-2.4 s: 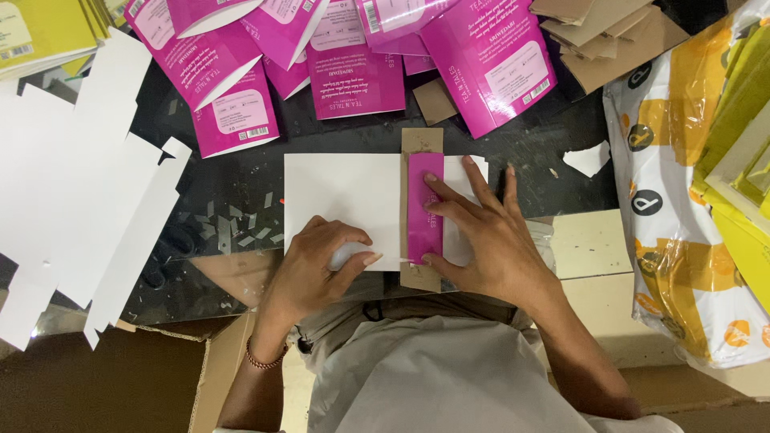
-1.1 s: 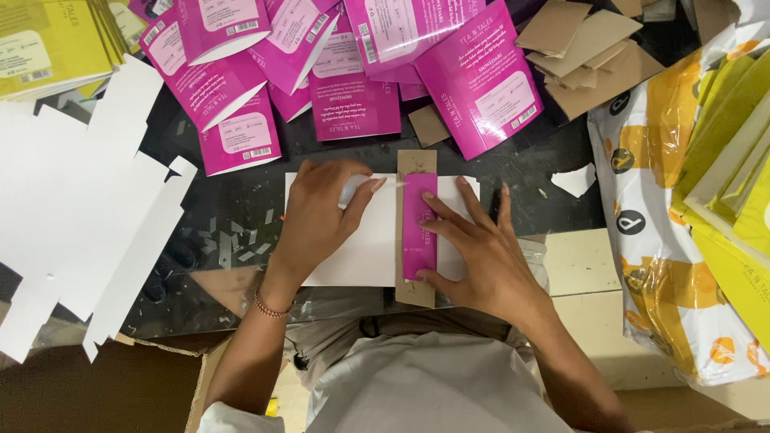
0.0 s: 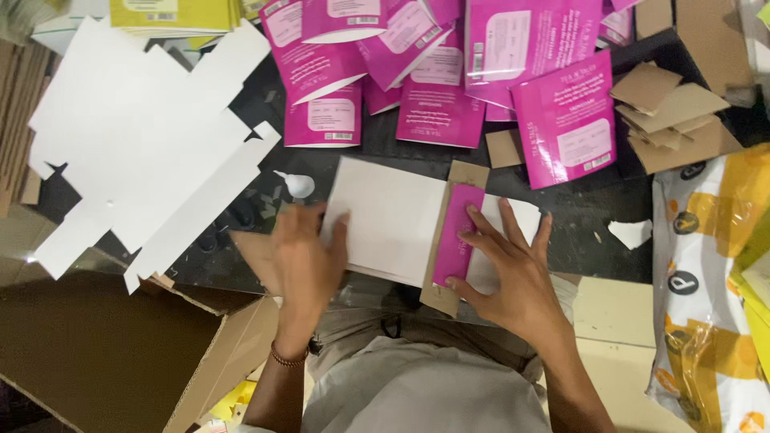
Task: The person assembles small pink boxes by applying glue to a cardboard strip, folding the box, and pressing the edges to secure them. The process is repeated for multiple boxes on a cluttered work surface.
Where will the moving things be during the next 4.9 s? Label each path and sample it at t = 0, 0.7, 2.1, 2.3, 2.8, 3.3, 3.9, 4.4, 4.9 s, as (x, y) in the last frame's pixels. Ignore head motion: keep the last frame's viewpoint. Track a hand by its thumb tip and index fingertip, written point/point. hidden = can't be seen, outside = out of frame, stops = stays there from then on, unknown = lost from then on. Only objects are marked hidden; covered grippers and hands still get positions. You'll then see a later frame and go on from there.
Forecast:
glue-stained brown cardboard strip: (450, 238) (450, 238) (450, 238) (450, 238) (450, 238) (450, 238) (450, 238) (465, 217) (482, 207)
pink printed box sleeve: (427, 229) (442, 226) (443, 228) (444, 229) (444, 229) (443, 232) (444, 231) (454, 223) (413, 47)
left hand: (344, 217)/(329, 206) (442, 247)/(461, 202) (449, 222)/(464, 198) (449, 224)/(463, 199) (439, 304)/(449, 278) (443, 274)/(453, 256) (458, 171)/(456, 150) (454, 183)/(432, 181) (359, 19)/(351, 14)
right hand: (451, 283)/(459, 239) (460, 282)/(464, 238) (456, 281)/(465, 237) (454, 280)/(466, 235) (455, 285)/(468, 241) (461, 282)/(466, 237) (457, 283)/(471, 234) (458, 303)/(494, 266) (513, 278)/(516, 247)

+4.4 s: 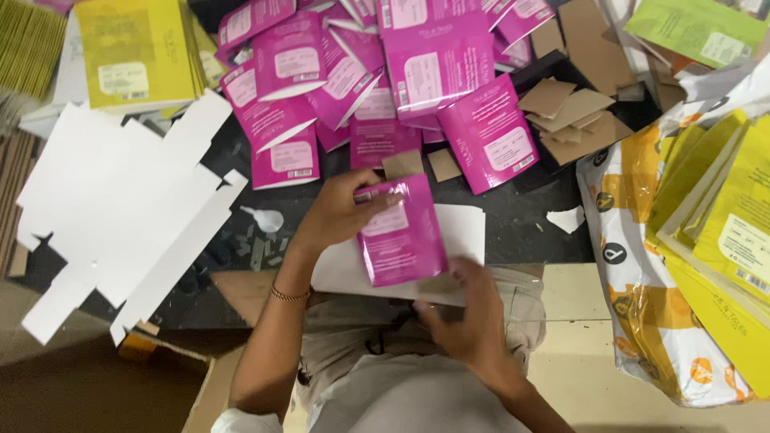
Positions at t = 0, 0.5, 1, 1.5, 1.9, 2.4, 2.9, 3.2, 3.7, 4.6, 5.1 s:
small white glue bottle: (267, 220) (267, 220) (267, 220) (267, 220) (267, 220) (267, 220) (267, 220) (267, 220) (267, 220) (316, 239) (356, 252)
glue-stained brown cardboard strip: (423, 231) (436, 220) (432, 223) (391, 213) (400, 231) (414, 239) (433, 252) (432, 258) (426, 260) stops
pink printed box sleeve: (401, 231) (343, 94) (297, 50) (301, 67) stops
left hand: (397, 198)/(380, 200) (297, 80)/(290, 77) (279, 56)/(221, 28) (400, 223)/(396, 212) (406, 231)/(401, 232) (419, 235)/(401, 208) (431, 251)/(423, 213) (418, 259)/(421, 224) (418, 256)/(420, 230) (339, 251)/(312, 225) (362, 250)/(358, 238)
right hand: (421, 304)/(446, 265) (465, 273)/(464, 246) (462, 273)/(462, 249) (444, 266)/(437, 258) (452, 266)/(491, 235) (486, 259)/(486, 228) (434, 253)/(441, 210) (447, 259)/(436, 225) (442, 259)/(438, 224) (445, 271)/(436, 235) (430, 267)/(420, 230)

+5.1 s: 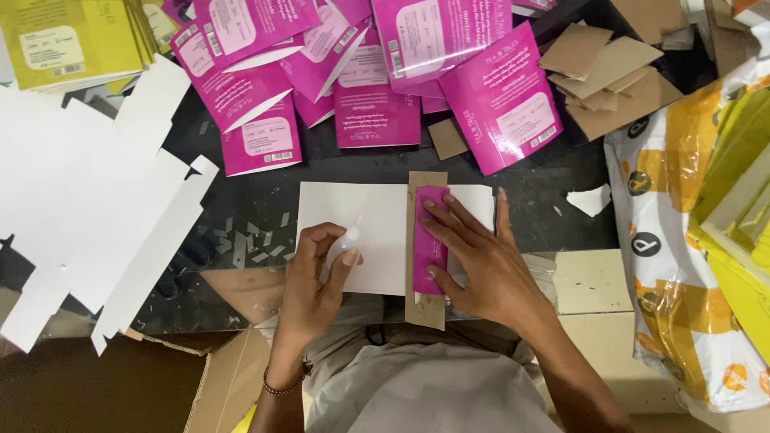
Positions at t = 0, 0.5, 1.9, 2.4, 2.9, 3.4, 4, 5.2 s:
small white glue bottle: (346, 244) (249, 232) (315, 273) (321, 270) (324, 270) (327, 269) (328, 229) (224, 220)
pink printed box sleeve: (390, 239) (368, 239) (357, 241) (359, 242) (359, 242) (360, 242) (360, 242) (350, 245)
left hand: (350, 251)/(345, 235) (251, 236)/(243, 221) (325, 273)/(321, 263) (337, 265)/(337, 263) (343, 261)/(343, 259) (347, 264)/(347, 263) (346, 226)/(340, 225) (228, 227)/(220, 213)
right hand: (430, 265)/(418, 223) (413, 268)/(404, 223) (398, 268)/(392, 237) (397, 269)/(390, 238) (398, 270)/(389, 236) (398, 271)/(396, 244) (399, 270)/(399, 248) (401, 270)/(390, 249)

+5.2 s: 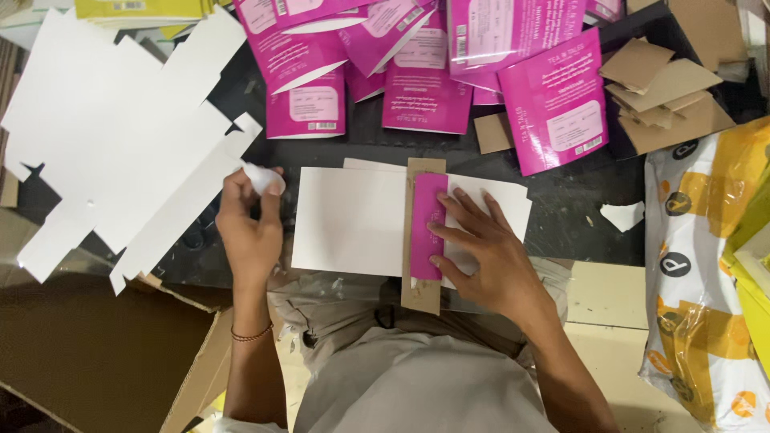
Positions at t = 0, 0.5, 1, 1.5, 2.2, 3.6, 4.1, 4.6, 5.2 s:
left hand: (270, 185)/(264, 170) (268, 207)/(251, 202) (313, 221)/(306, 204) (409, 241)/(407, 200) (404, 236)/(417, 199) (406, 237)/(414, 205) (412, 277)/(416, 270) (423, 234)/(414, 224) (427, 198)/(419, 186)
right hand: (434, 254)/(426, 232) (424, 256)/(418, 223) (428, 256)/(423, 223) (430, 256)/(428, 212) (432, 240)/(430, 217) stops

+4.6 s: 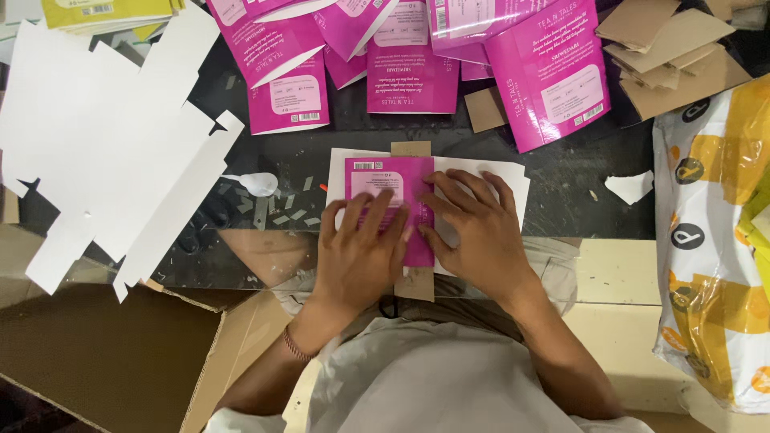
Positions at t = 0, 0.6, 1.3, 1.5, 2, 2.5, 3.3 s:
pink printed box sleeve: (390, 212) (389, 213) (389, 212) (389, 213) (388, 214) (388, 216) (414, 216)
left hand: (411, 222)/(402, 211) (412, 184)/(405, 171) (407, 261)/(401, 248) (409, 211)/(405, 197) (408, 183)/(405, 166) (390, 176)/(388, 156) (386, 200)/(390, 186)

